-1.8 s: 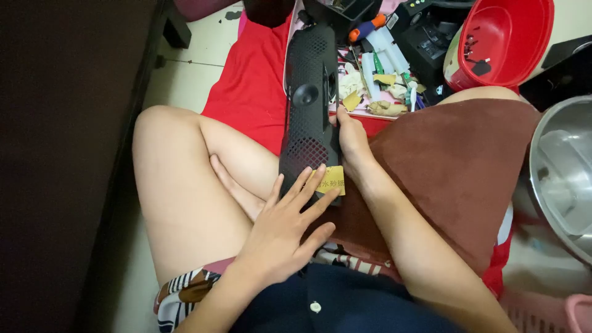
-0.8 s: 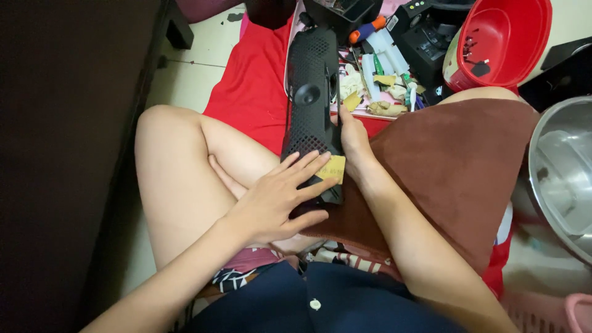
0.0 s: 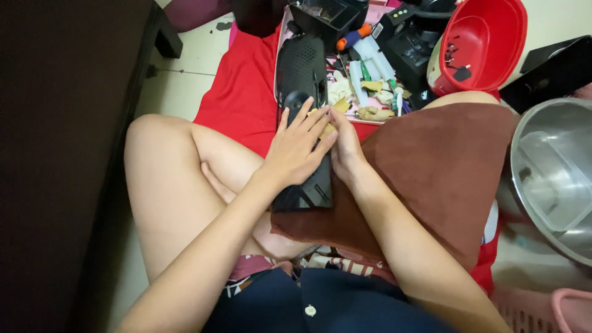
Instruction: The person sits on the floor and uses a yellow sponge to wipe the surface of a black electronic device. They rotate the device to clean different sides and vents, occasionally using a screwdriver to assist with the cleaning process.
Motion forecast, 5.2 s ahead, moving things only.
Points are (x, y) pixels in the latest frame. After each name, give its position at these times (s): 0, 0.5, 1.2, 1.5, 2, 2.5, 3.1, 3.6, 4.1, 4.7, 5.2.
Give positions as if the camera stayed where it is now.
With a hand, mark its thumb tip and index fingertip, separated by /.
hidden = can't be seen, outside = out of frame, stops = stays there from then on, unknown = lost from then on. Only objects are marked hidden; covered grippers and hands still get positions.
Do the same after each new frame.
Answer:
black plastic speaker grille panel: (301, 104) (300, 117) (303, 114) (302, 115) (303, 115) (303, 117) (301, 119) (301, 126) (305, 107) stops
thin yellow sponge pad: (324, 125) (316, 121) (319, 112) (320, 113) (321, 114) (323, 114) (314, 113) (310, 122) (308, 121) (307, 121) (290, 122)
left hand: (337, 136)/(329, 119) (290, 113)/(271, 101) (282, 123)/(279, 112) (281, 124)/(277, 113) (280, 123)/(278, 114) (280, 124)/(278, 112) (278, 124)/(278, 112) (278, 118)/(278, 104) (273, 113)/(278, 102) (277, 117)/(281, 105) (283, 125)/(283, 108)
right hand: (335, 105)/(318, 112) (317, 116)/(315, 121) (320, 109)/(317, 121) (321, 107)/(318, 121) (324, 108)/(320, 122) (324, 106)/(323, 121) (315, 109)/(316, 123) (307, 117)/(323, 118) (303, 118)/(328, 108) (293, 117)/(326, 102) (279, 120)/(322, 75)

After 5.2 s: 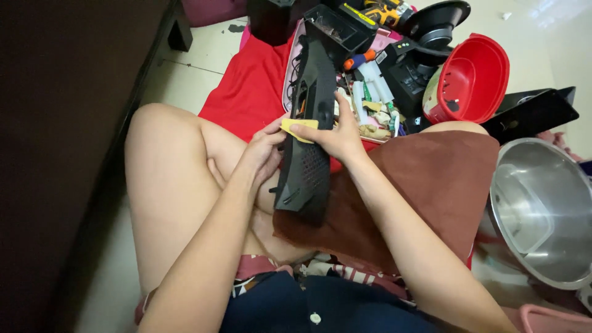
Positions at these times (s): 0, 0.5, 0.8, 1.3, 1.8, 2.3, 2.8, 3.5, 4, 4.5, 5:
thin yellow sponge pad: (300, 129) (302, 78) (303, 71) (295, 95) (308, 72) (312, 84) (322, 67) (322, 67) (326, 72) (328, 67) (320, 79)
left hand: (289, 130)/(289, 114) (287, 128)/(295, 110) (283, 123)/(296, 111) (288, 125)/(296, 113) (293, 122)/(291, 109) (293, 123)/(292, 111) (294, 120)/(293, 108) stops
right hand: (292, 125)/(334, 88) (301, 77)/(328, 67) (300, 70)/(337, 61) (292, 97)/(317, 77) (303, 74)/(339, 56) (301, 86)/(339, 81) (314, 62)/(343, 60) (315, 68)/(345, 58) (320, 65)/(349, 60) (322, 62)/(347, 71) (315, 79)/(346, 63)

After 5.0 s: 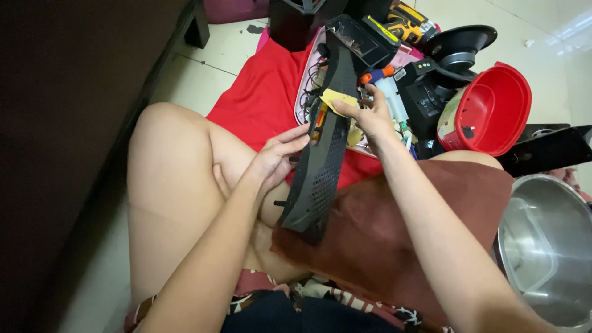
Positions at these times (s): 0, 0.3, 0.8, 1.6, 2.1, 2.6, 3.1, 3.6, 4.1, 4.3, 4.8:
black plastic speaker grille panel: (329, 139) (331, 141) (330, 141) (329, 142) (330, 138) (327, 145) (325, 152) stops
thin yellow sponge pad: (339, 101) (341, 90) (347, 89) (332, 119) (344, 84) (338, 98) (332, 132) (336, 138) stops
right hand: (334, 101)/(367, 87) (337, 89)/(366, 85) (342, 89)/(367, 97) (320, 123)/(351, 93) (334, 85)/(363, 83) (325, 95)/(361, 118) (318, 129)/(353, 135) (329, 137)/(343, 144) (331, 136)/(329, 148) stops

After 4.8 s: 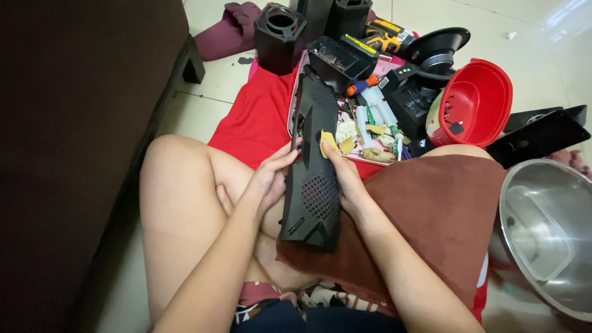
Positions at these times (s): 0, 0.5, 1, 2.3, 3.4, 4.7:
thin yellow sponge pad: (328, 143) (325, 145) (332, 144) (312, 107) (319, 116) (314, 160)
right hand: (321, 141)/(319, 153) (317, 145)/(319, 155) (326, 139)/(323, 150) (305, 105)/(333, 121) (300, 116)/(325, 122) (311, 165)/(327, 156)

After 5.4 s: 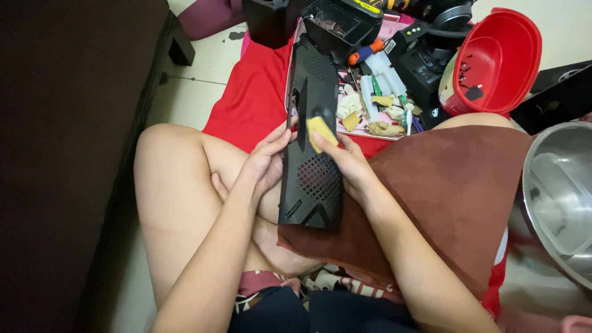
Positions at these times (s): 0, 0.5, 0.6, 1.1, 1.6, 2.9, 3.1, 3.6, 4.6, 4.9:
thin yellow sponge pad: (321, 132) (335, 129) (330, 130) (327, 133) (332, 133) (335, 131) (318, 140) (311, 149) (320, 137) (333, 127)
right hand: (319, 138)/(331, 136) (329, 128)/(327, 134) (323, 132)/(327, 135) (321, 133)/(325, 136) (327, 131)/(325, 132) (329, 129)/(327, 135) (314, 145)/(328, 137) (309, 155)/(325, 135) (314, 142)/(324, 136) (329, 129)/(322, 139)

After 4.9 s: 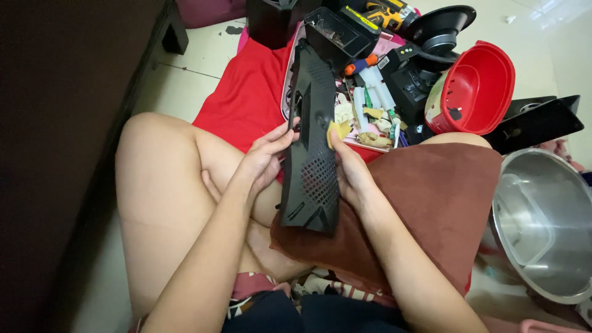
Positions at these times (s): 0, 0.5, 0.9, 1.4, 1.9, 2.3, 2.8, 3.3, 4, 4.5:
black plastic speaker grille panel: (313, 137) (310, 132) (312, 137) (312, 137) (312, 136) (313, 143) (312, 145) (315, 181) (313, 172) (308, 170)
thin yellow sponge pad: (334, 133) (315, 141) (334, 137) (330, 135) (308, 156) (329, 137) (334, 148) (348, 147) (347, 146) (376, 143)
yellow-handled screwdriver: hidden hidden hidden hidden hidden (257, 99) (257, 99) (257, 99) (250, 97) (253, 83)
left hand: (293, 133)/(294, 121) (291, 132)/(292, 120) (292, 133)/(295, 121) (291, 132)/(296, 119) (287, 135)/(293, 121) (305, 138)/(301, 119) (326, 171)/(321, 146) (322, 160)/(320, 155) (234, 115)/(224, 108) (237, 107)/(227, 99)
right hand: (331, 134)/(321, 143) (314, 145)/(322, 142) (332, 133)/(325, 141) (332, 132)/(326, 141) (308, 161)/(321, 141) (326, 133)/(310, 148) (333, 144)/(331, 147) (347, 142)/(343, 145) (346, 143)/(343, 145) (374, 139)/(370, 137)

